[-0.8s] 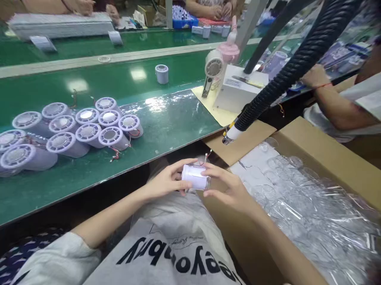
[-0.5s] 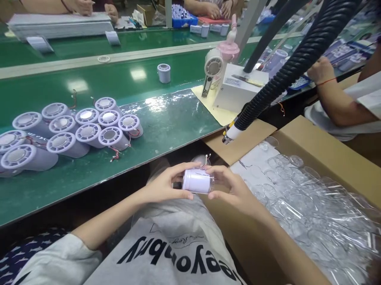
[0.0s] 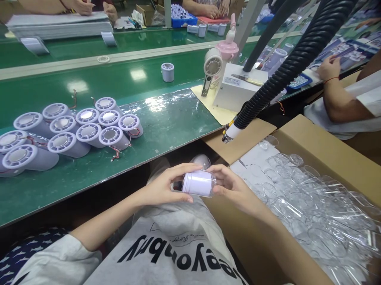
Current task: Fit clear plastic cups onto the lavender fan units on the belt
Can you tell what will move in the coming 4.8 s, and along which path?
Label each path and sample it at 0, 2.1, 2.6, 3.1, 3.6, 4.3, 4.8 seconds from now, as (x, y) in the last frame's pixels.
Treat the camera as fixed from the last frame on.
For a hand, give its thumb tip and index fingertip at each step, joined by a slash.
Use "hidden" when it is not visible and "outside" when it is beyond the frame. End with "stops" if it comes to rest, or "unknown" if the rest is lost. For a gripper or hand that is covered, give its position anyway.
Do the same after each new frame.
lavender fan unit: (197, 183) (171, 106) (139, 71) (147, 73) stops
clear plastic cup: (202, 184) (175, 108) (140, 73) (148, 75) stops
lavender fan unit: (131, 125) (131, 125) (131, 125) (137, 119) (181, 182) (194, 176) (192, 176)
clear plastic cup: hidden hidden hidden hidden (202, 165) (201, 177) (199, 177)
left hand: (194, 205)/(204, 167) (169, 126)/(169, 116) (150, 85)/(143, 74) (144, 116)/(146, 120) (194, 170)/(193, 179) (195, 192)/(202, 163) (191, 191)/(195, 160)
right hand: (209, 187)/(206, 173) (260, 168)/(254, 163) (277, 177)/(272, 176) unknown

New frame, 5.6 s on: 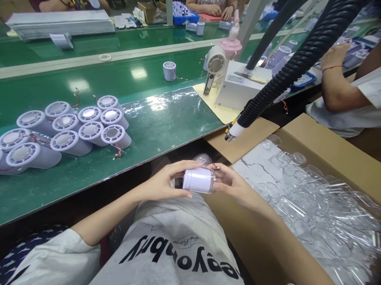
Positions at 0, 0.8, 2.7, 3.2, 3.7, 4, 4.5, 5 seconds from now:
lavender fan unit: (197, 180) (197, 183) (156, 57) (144, 68) stops
clear plastic cup: (202, 181) (202, 184) (158, 60) (145, 71) stops
lavender fan unit: (116, 136) (116, 136) (116, 136) (116, 136) (154, 153) (182, 182) (191, 176) (194, 176)
clear plastic cup: hidden hidden hidden hidden (215, 181) (201, 167) (200, 176) (201, 177)
left hand: (193, 200)/(205, 164) (191, 203)/(204, 168) (168, 63)/(148, 57) (129, 126)/(142, 118) (144, 133)/(156, 145) (190, 171)/(193, 177) (196, 195)/(199, 167) (193, 187)/(199, 160)
right hand: (209, 185)/(205, 170) (209, 167)/(199, 189) (314, 186)/(291, 179) unknown

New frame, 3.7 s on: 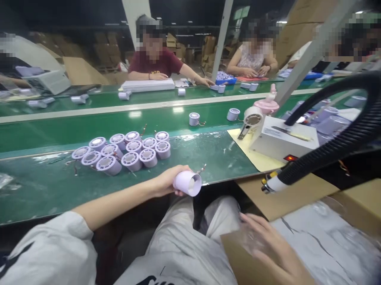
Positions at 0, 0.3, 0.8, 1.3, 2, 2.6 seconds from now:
lavender fan unit: (188, 183) (210, 223) (222, 219) (225, 220) (227, 228) (229, 230)
clear plastic cup: (250, 236) (234, 213) (233, 224) (235, 224) (235, 232) (236, 234)
left hand: (188, 166)/(194, 177) (222, 213)/(225, 221) (227, 246)/(232, 212) (226, 234)/(232, 204) (222, 252)/(239, 212) (220, 252)/(238, 215)
right hand: (254, 247)/(242, 220) (233, 224)/(224, 207) (239, 219)/(240, 234) (236, 241)/(234, 219) (243, 240)/(238, 218) (247, 219)/(236, 232)

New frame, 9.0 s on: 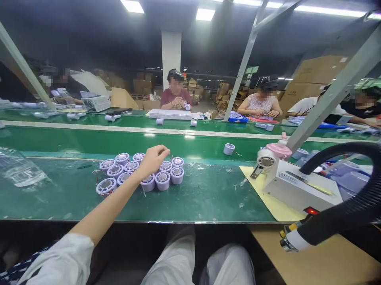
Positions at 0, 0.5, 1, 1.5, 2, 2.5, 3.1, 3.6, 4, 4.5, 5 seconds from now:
lavender fan unit: (177, 163) (181, 165) (197, 172) (226, 262) (232, 273) (238, 282) (234, 276) (238, 283) outside outside outside
clear plastic cup: hidden hidden outside (244, 272) (242, 282) outside (243, 284) outside outside outside outside
left hand: (170, 150)/(169, 157) (190, 169)/(187, 162) (206, 172)/(201, 170) (238, 262)/(241, 265) outside/(246, 261) outside/(250, 267) outside/(241, 252) outside/(247, 259) outside/(247, 261) outside/(249, 265) outside/(248, 269)

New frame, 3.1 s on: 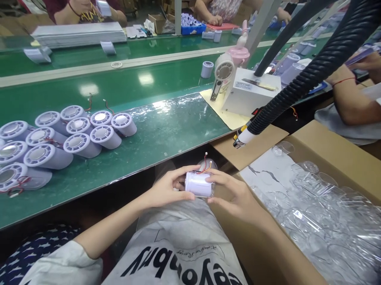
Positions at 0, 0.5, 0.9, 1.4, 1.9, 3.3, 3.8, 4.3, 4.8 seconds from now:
lavender fan unit: (198, 184) (201, 187) (200, 189) (201, 191) (201, 191) (146, 67) (140, 78) stops
clear plastic cup: (205, 185) (206, 188) (205, 190) (206, 191) (206, 192) (148, 70) (141, 81) stops
lavender fan unit: (124, 124) (124, 124) (124, 124) (124, 124) (124, 124) (124, 124) (124, 124) (161, 137) (184, 187)
left hand: (197, 200)/(201, 167) (197, 208)/(205, 170) (196, 210)/(205, 172) (193, 212)/(206, 175) (196, 209)/(205, 177) (165, 67)/(148, 65) (136, 103)/(116, 107) (162, 139)/(155, 129) (192, 193)/(200, 180)
right hand: (208, 198)/(205, 181) (211, 200)/(207, 177) (211, 192)/(207, 177) (215, 177)/(210, 190) (216, 173)/(201, 202) (274, 184)/(277, 188) unknown

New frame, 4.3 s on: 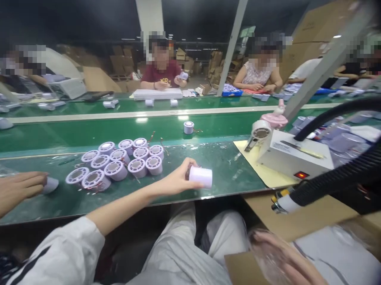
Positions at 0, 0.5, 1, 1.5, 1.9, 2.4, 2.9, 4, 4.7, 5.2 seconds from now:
lavender fan unit: (201, 177) (214, 238) (213, 241) (212, 235) (208, 246) (217, 233) (214, 244) (224, 239) (230, 248) (234, 238)
clear plastic cup: hidden (237, 232) (239, 234) (239, 232) (229, 240) (235, 237) (239, 239) (235, 244) (238, 253) (239, 243)
left hand: (204, 181)/(197, 169) (223, 250)/(233, 237) (219, 259)/(233, 242) (218, 250)/(226, 231) (210, 266)/(229, 228) (226, 261)/(227, 220) (223, 239)/(224, 247) (225, 257)/(230, 223) (224, 278)/(240, 232) (229, 256)/(237, 213)

